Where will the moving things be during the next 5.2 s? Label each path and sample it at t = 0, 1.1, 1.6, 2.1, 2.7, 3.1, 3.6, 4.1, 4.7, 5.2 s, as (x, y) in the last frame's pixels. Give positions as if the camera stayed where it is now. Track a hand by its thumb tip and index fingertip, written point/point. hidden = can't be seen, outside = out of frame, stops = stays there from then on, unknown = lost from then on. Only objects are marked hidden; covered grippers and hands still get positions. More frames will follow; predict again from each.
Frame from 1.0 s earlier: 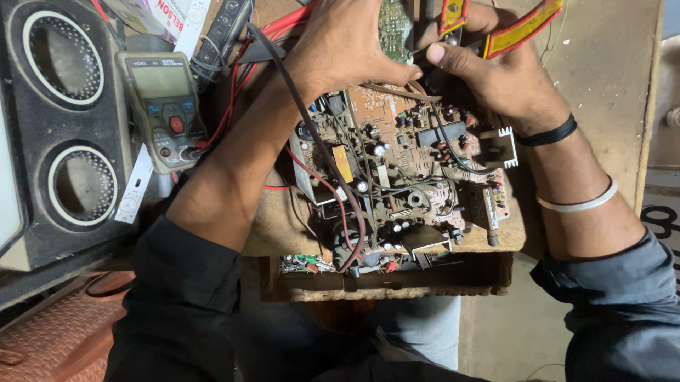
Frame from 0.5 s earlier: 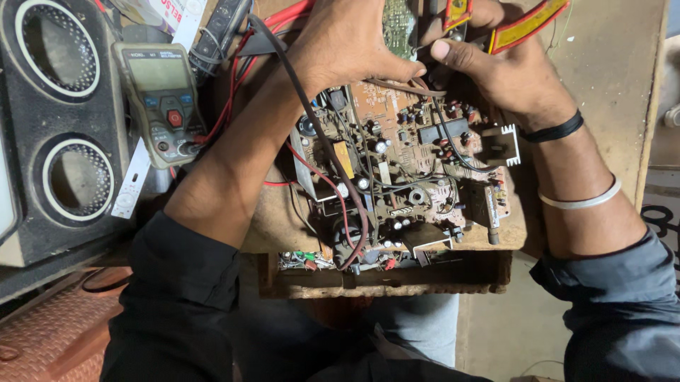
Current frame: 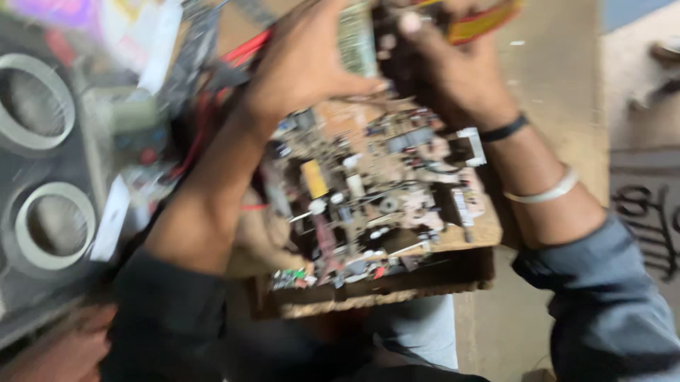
red and yellow handled pliers: (444, 17) (404, 22) (406, 29) (437, 22) (429, 29) (431, 25) (432, 26) (426, 41) (423, 40) (423, 36)
small green circuit board: (359, 40) (367, 36) (364, 39) (368, 30) (368, 40) (372, 36) (368, 28) (359, 46) (358, 46) (362, 41)
left hand: (376, 84)/(356, 3) (373, 76)/(377, 2) (371, 82)/outside (373, 55)/(364, 7) (378, 77)/(366, 7) (378, 72)/(369, 5) (362, 47)/(359, 1) (359, 74)/(356, 8) (365, 79)/(358, 13) (375, 69)/(364, 10)
right hand: (405, 28)/(402, 26) (385, 69)/(393, 31) (388, 75)/(390, 34) (413, 46)/(410, 40) (408, 51)/(408, 44) (412, 49)/(408, 33) (413, 48)/(408, 35) (404, 53)/(403, 44) (401, 52)/(400, 45) (402, 53)/(404, 40)

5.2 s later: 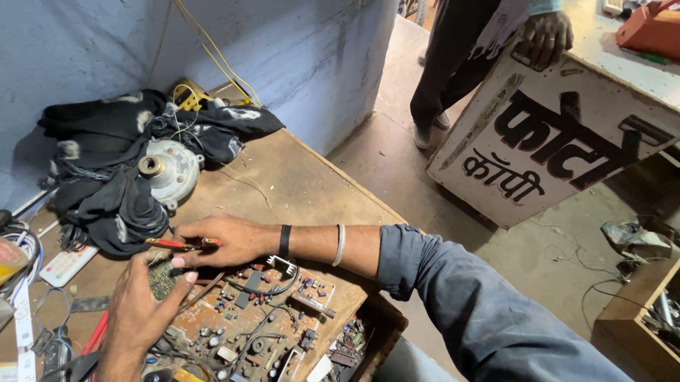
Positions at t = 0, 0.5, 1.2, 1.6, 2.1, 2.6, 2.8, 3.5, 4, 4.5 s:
red and yellow handled pliers: (188, 245) (191, 247) (191, 246) (190, 247) (188, 247) (194, 248) (201, 246) (204, 238) (196, 236) (194, 238)
small green circuit board: (161, 276) (163, 277) (165, 278) (167, 279) (167, 277) (172, 277) (179, 276) (181, 273) (178, 275) (174, 276)
left hand: (192, 275)/(161, 253) (187, 277)/(156, 253) (198, 277)/(160, 257) (208, 285)/(163, 257) (209, 288)/(157, 250) (214, 286)/(161, 257) (217, 285)/(161, 259) (218, 279)/(158, 256) (212, 282)/(155, 261) (212, 281)/(152, 262)
right hand: (178, 267)/(184, 253) (178, 269)/(183, 257) (179, 268)/(186, 257) (177, 269)/(186, 257) (177, 267)/(179, 256) (183, 266)/(187, 256) (184, 263)/(193, 252) (185, 255)/(187, 248) (199, 251)/(192, 257) (190, 257)/(182, 258)

